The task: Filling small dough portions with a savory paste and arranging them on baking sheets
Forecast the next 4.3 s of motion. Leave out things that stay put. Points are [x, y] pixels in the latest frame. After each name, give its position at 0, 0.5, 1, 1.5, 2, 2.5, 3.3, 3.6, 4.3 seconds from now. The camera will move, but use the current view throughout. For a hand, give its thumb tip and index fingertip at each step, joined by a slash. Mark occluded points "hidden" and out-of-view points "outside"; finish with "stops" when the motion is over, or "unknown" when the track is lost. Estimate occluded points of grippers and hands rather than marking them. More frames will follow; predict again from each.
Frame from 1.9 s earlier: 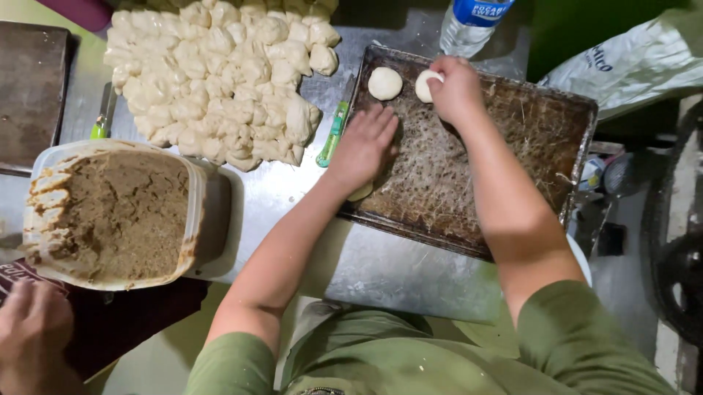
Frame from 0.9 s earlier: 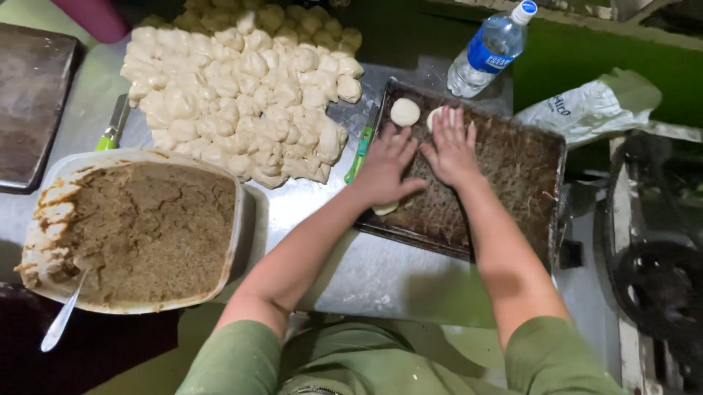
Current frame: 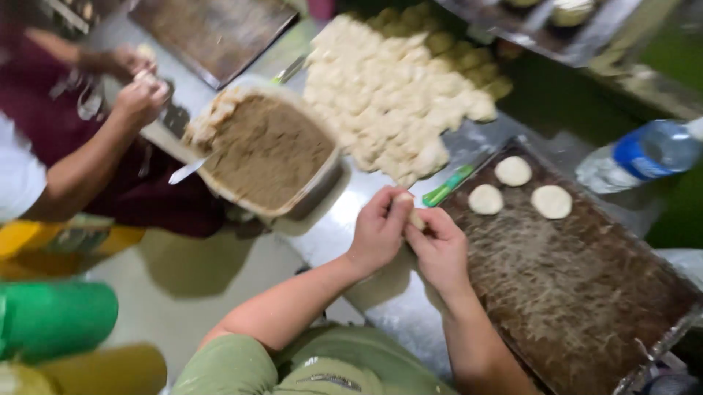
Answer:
small pale dough piece: [410, 208] [280, 241] [233, 171] [219, 193] [306, 246] [326, 262] [336, 257] [363, 252] hidden
left hand: [405, 195]/[413, 199] [271, 275]/[253, 212] [171, 230]/[178, 211] [186, 214]/[218, 177] [301, 247]/[297, 238] [323, 260]/[322, 258] [301, 254]/[310, 235] [295, 266]/[301, 244] [307, 289]/[308, 259]
right hand: [403, 224]/[408, 220] [305, 229]/[299, 236] [222, 174]/[235, 177] [220, 191]/[213, 182] [322, 268]/[308, 215] [328, 260]/[331, 256] [335, 260]/[352, 245] [356, 255]/[366, 253] [472, 218]/[495, 195]

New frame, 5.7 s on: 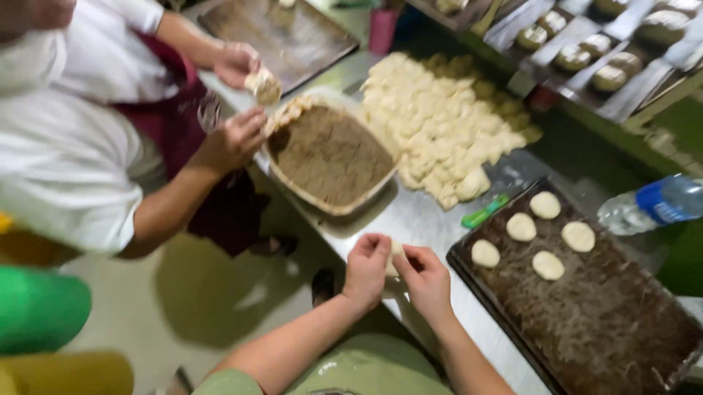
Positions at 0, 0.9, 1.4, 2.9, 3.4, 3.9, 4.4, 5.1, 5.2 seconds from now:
small pale dough piece: [393, 259] [341, 199] [365, 239] [311, 183] [353, 160] [293, 178] [327, 160] [422, 275] [421, 284]
left hand: [387, 237]/[388, 240] [339, 183]/[335, 177] [320, 222]/[318, 196] [271, 194]/[278, 164] [320, 160]/[321, 146] [231, 187]/[230, 175] [313, 139]/[329, 136] [414, 267]/[418, 251] [413, 277]/[419, 257]
right hand: [395, 255]/[401, 246] [345, 199]/[355, 185] [369, 238]/[371, 233] [309, 176]/[306, 185] [359, 172]/[352, 171] [295, 187]/[293, 186] [321, 168]/[318, 142] [426, 308]/[434, 254] [423, 312]/[434, 265]

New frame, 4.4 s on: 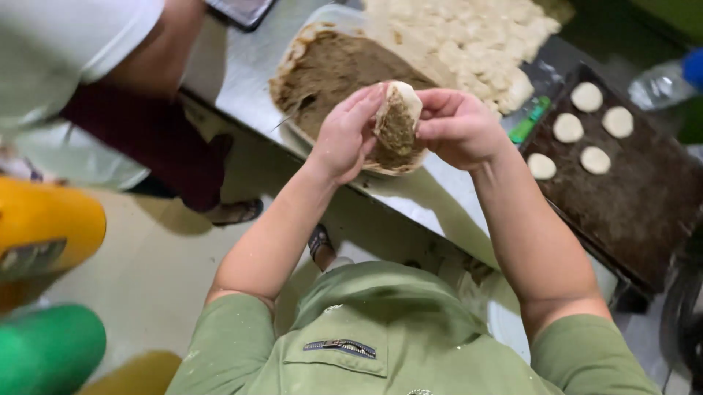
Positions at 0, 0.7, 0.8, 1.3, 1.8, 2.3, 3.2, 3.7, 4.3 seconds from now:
small pale dough piece: [399, 116] [503, 208] [501, 216] [485, 226] [484, 224] [556, 214] [578, 186] stops
small pale dough piece: hidden hidden hidden hidden hidden hidden [528, 24] [661, 142] [547, 207]
left hand: [379, 94]/[390, 83] [497, 203]/[496, 186] [497, 213]/[494, 191] [484, 228]/[481, 219] [484, 227]/[481, 226] [515, 227]/[511, 192] [523, 43]/[519, 48] [658, 146]/[669, 135] [554, 200]/[554, 195]
right hand: [414, 134]/[399, 100] [519, 239]/[522, 188] [512, 243]/[520, 197] [490, 226]/[490, 218] [490, 231]/[491, 227] [560, 221]/[572, 216] [579, 206]/[585, 185] [620, 166]/[634, 145] [530, 213]/[536, 222]

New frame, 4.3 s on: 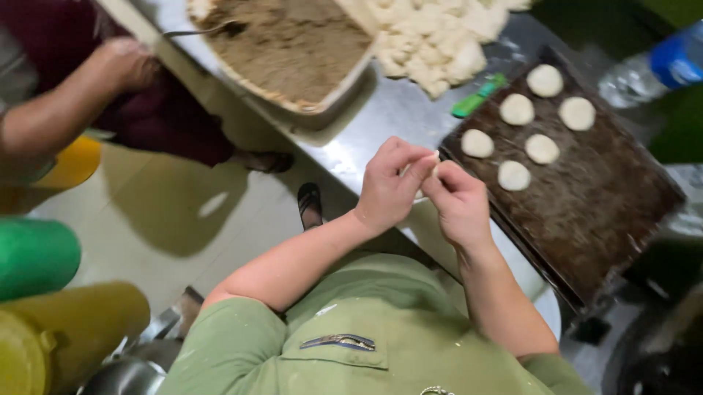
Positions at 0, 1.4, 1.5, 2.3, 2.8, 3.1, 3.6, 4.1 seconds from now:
small pale dough piece: [432, 168] [305, 98] [305, 102] [385, 153] [408, 183] [410, 196] [402, 216] [431, 222]
left hand: [432, 158]/[435, 154] [190, 124]/[198, 103] [199, 130]/[208, 110] [375, 146]/[376, 132] [399, 181]/[403, 172] [404, 190]/[405, 180] [400, 217]/[409, 201] [429, 229]/[430, 214]
right hand: [419, 176]/[424, 185] [296, 93]/[311, 92] [297, 101]/[313, 100] [397, 187]/[388, 134] [418, 188]/[425, 168] [424, 199]/[425, 181] [412, 223]/[415, 214] [432, 232]/[440, 217]

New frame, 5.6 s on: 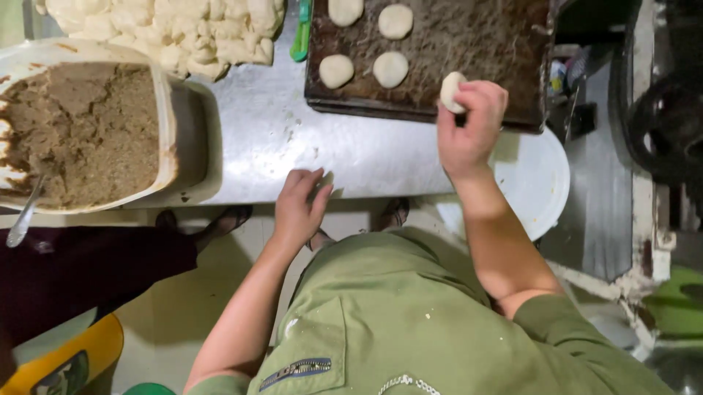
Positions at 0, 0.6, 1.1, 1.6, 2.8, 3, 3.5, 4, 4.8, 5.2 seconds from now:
small pale dough piece: [453, 92] [436, 79] stops
small pale dough piece: hidden hidden outside hidden [202, 230] [97, 149] [123, 186] [168, 162] [314, 171] [314, 176]
left hand: [330, 188]/[323, 171] [289, 92]/[271, 68] outside unknown
right hand: [438, 97]/[455, 100] [417, 130]/[424, 103] [417, 159]/[421, 143] [426, 121]/[427, 98] [218, 213]/[216, 206] [118, 166]/[115, 162] [122, 182]/[133, 182] [181, 161]/[153, 147] [326, 174]/[308, 157] [327, 184]/[308, 163]

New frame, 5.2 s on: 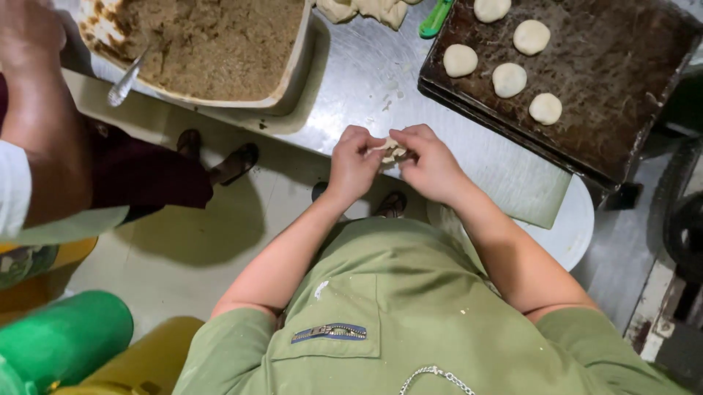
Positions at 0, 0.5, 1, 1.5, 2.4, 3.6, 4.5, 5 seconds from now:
small pale dough piece: [391, 151] [377, 144] [381, 143] [385, 142] [378, 139] [379, 139] [498, 98] [574, 49]
left hand: [382, 153]/[382, 142] [376, 158]/[379, 127] [380, 147]/[383, 140] [377, 147]/[379, 134] [375, 140]/[377, 126] [367, 140]/[368, 124] [417, 135]/[411, 86] [403, 143]/[390, 112]
right hand: [401, 164]/[391, 137] [383, 151]/[386, 132] [384, 143]/[387, 140] [387, 151]/[393, 137] [379, 140]/[383, 126] [382, 135]/[385, 123] [500, 110]/[511, 89] [547, 69]/[582, 40]

